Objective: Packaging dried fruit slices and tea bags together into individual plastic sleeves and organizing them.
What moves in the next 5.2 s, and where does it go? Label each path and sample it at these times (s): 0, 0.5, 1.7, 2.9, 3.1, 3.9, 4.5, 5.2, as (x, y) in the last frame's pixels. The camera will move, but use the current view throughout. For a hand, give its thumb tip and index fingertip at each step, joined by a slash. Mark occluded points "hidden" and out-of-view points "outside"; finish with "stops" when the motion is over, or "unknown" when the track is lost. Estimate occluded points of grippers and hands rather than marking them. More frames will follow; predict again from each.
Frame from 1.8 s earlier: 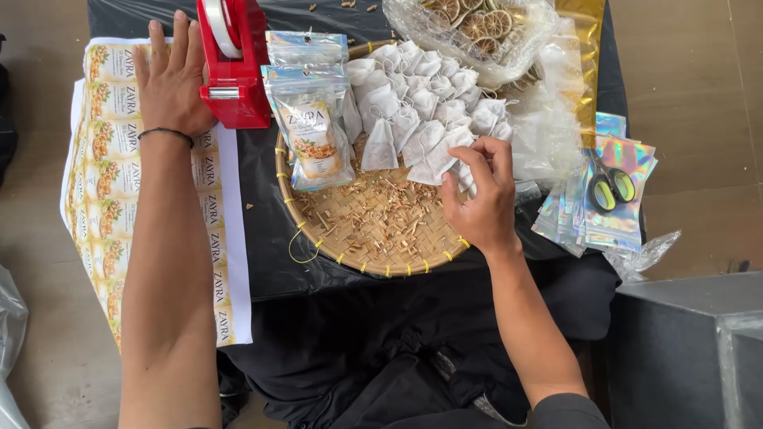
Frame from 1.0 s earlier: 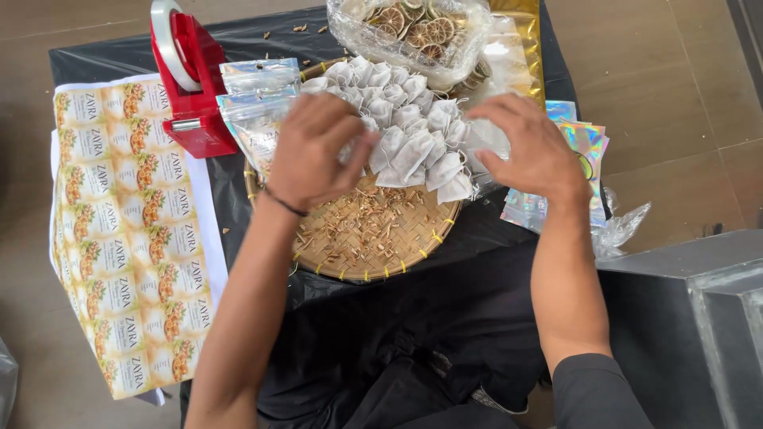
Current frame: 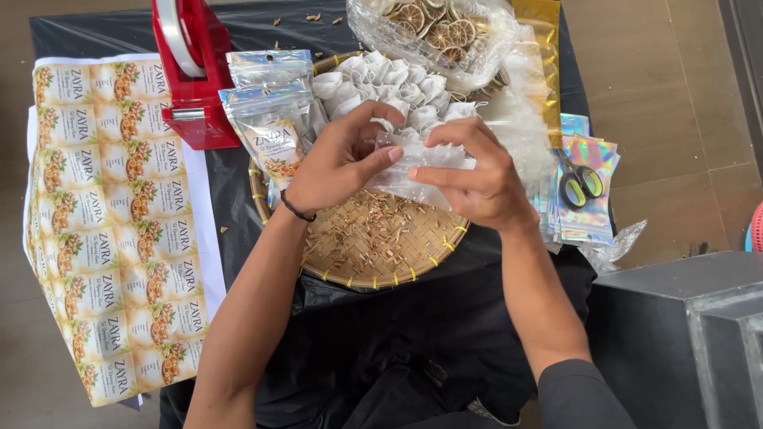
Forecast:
clear plastic sleeve: (417, 167) (417, 171) (389, 199) (376, 160) (376, 167) (380, 172) (382, 176) (380, 179)
white tea bag: (424, 158) (424, 158) (424, 158) (424, 158) (424, 158) (430, 182) (396, 186) (379, 183)
left hand: (394, 149)/(399, 121) (397, 158)/(382, 141) (398, 223)/(408, 190) (396, 183)/(402, 163) (396, 192)/(405, 173) (396, 200)/(399, 183) (392, 205)/(399, 192) (395, 199)/(408, 186)
right hand: (428, 160)/(409, 178) (425, 194)/(435, 179) (404, 194)/(398, 200) (441, 174)/(435, 144) (443, 161)/(421, 143) (454, 170)/(444, 170) (418, 179)/(405, 181) (393, 192)/(382, 178)

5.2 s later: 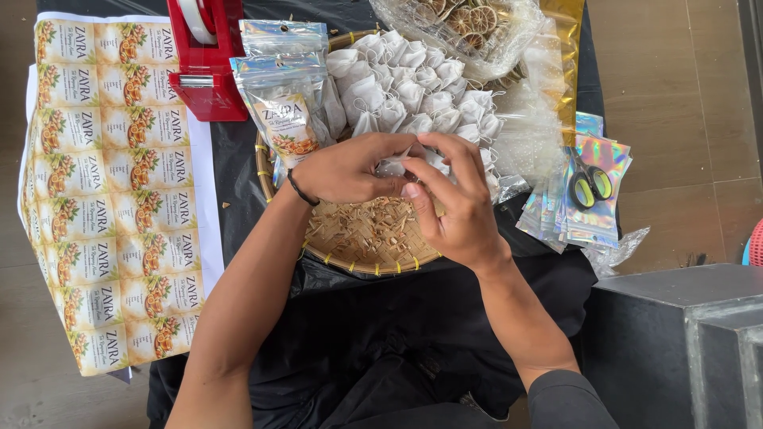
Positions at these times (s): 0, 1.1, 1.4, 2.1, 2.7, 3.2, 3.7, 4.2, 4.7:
clear plastic sleeve: (396, 164) (394, 172) (390, 171) (396, 168) (393, 179) (393, 181) (393, 175) stops
white tea bag: (393, 169) (391, 177) (388, 175) (389, 174) (389, 185) stops
left hand: (410, 186)/(423, 174) (413, 200)/(418, 178) (409, 200)/(422, 172) (407, 201)/(416, 176) (402, 213)/(419, 190) (400, 216)/(419, 189) (401, 205)/(415, 183) (405, 203)/(420, 177) (401, 206)/(422, 184)
right hand: (411, 177)/(400, 163) (422, 173)/(413, 181) (419, 180)/(395, 165) (414, 186)/(397, 195) (412, 174)/(410, 184) (408, 174)/(400, 177) (396, 201)/(392, 178) (405, 191)/(407, 170) (413, 181)/(406, 182)

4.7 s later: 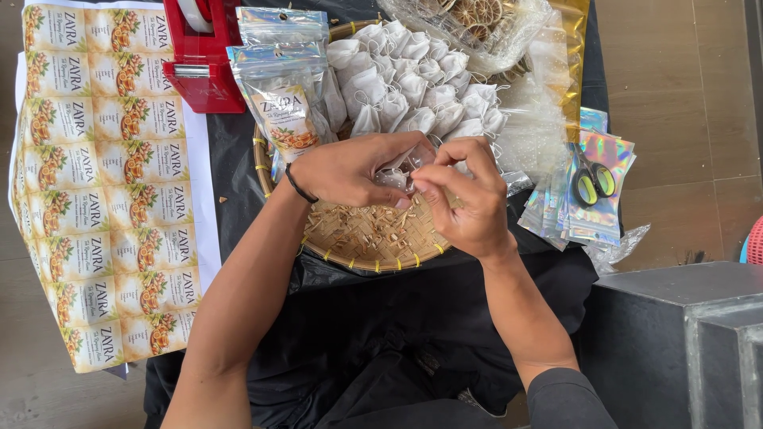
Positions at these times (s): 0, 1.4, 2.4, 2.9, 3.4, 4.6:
clear plastic sleeve: (399, 169) (401, 169) (395, 122) (383, 105) (396, 108) (388, 120)
white tea bag: (392, 176) hidden (392, 132) (381, 115) (391, 119) (384, 131)
dried citrus slice: hidden hidden hidden hidden (485, 9) (454, 91)
left hand: (405, 201)/(426, 179) (395, 214)/(427, 174) (398, 160)/(415, 144) (401, 149)/(410, 133) (402, 154)/(418, 126) (397, 169)/(411, 145)
right hand: (418, 175)/(411, 177) (393, 194)/(381, 186) (427, 138)/(420, 112) (471, 101)/(456, 86) (485, 28)/(472, 3) (462, 99)/(479, 84)

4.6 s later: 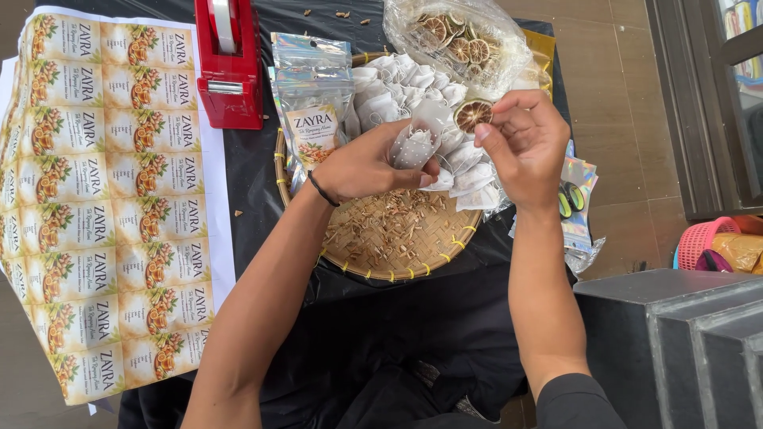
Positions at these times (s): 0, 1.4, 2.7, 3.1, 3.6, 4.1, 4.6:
clear plastic sleeve: (418, 138) (415, 171) (416, 189) (410, 190) (410, 187) (418, 185) (427, 167)
white tea bag: (414, 148) (410, 181) hidden hidden hidden hidden (424, 170)
dried citrus slice: (473, 116) (434, 171) (441, 192) (437, 194) (431, 192) (424, 195) (421, 187)
left hand: (425, 182)/(438, 161) (423, 219)/(438, 191) (428, 219)/(454, 184) (416, 218)/(439, 177) (412, 212)/(440, 176) (416, 215)/(447, 176) (419, 187)/(432, 183)
right hand: (481, 123)/(494, 111) (448, 154)/(423, 157) (456, 188)/(447, 191) (451, 191)/(437, 189) (447, 192)/(435, 192) (436, 194)/(427, 194) (443, 187)/(450, 148)

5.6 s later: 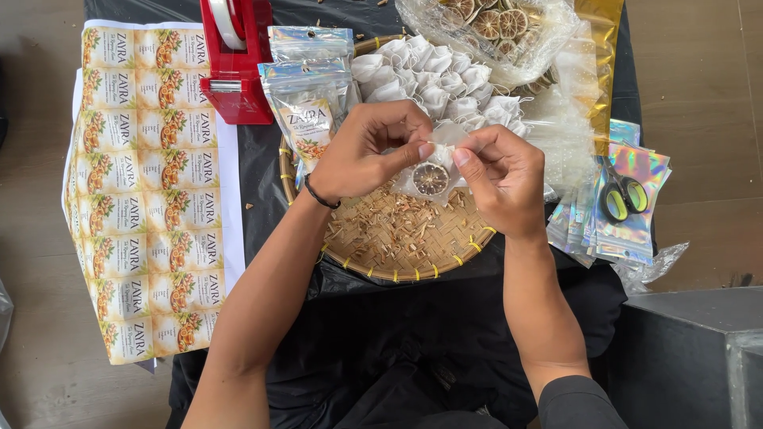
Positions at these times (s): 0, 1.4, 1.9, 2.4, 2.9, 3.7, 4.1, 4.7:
clear plastic sleeve: (432, 169) (441, 184) (441, 187) (444, 185) (443, 189) (438, 192) (438, 194) (433, 196)
white tea bag: (434, 164) (441, 181) (442, 184) (444, 182) (443, 186) (438, 189) (438, 190) (433, 194)
dried citrus slice: (430, 179) (442, 190) (442, 192) (445, 191) (443, 195) (438, 197) (438, 198) (433, 202)
left hand: (432, 151)/(430, 147) (429, 159)/(432, 167) (425, 162)/(427, 174) (428, 165)/(427, 175) (426, 167)/(428, 177) (424, 165)/(423, 178) (425, 165)/(424, 178) (425, 168)/(418, 184)
right hand: (459, 150)/(455, 154) (475, 162)/(465, 163) (477, 163)/(464, 171) (484, 161)/(470, 173) (484, 168)/(470, 183) (481, 191)/(464, 191) (479, 180)/(467, 184) (468, 192)/(463, 191)

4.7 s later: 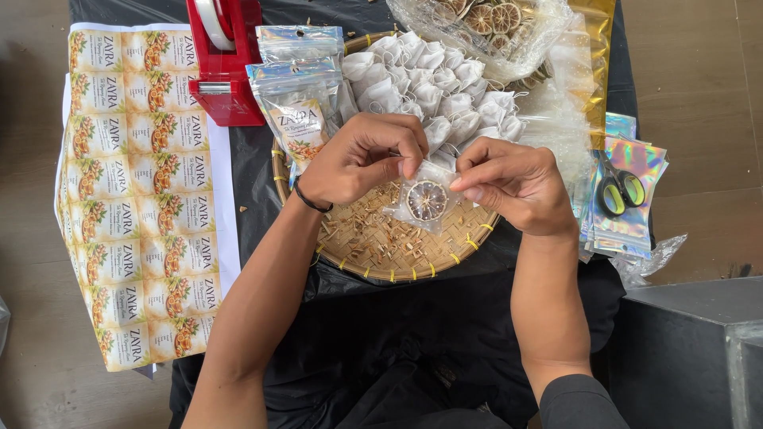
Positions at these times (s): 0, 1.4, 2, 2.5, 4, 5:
white tea bag: (427, 192) (429, 181) (434, 179) (433, 181) (414, 183) (413, 184)
left hand: (418, 166)/(411, 183) (412, 157)/(409, 177) (410, 172)/(416, 175) (429, 178)/(419, 163) (137, 39)/(139, 65) (171, 14)/(178, 50)
right hand: (463, 189)/(457, 189) (455, 182)/(471, 184) (462, 177)/(477, 182) (458, 183)/(474, 187) (433, 182)/(425, 162) (432, 181)/(425, 162)

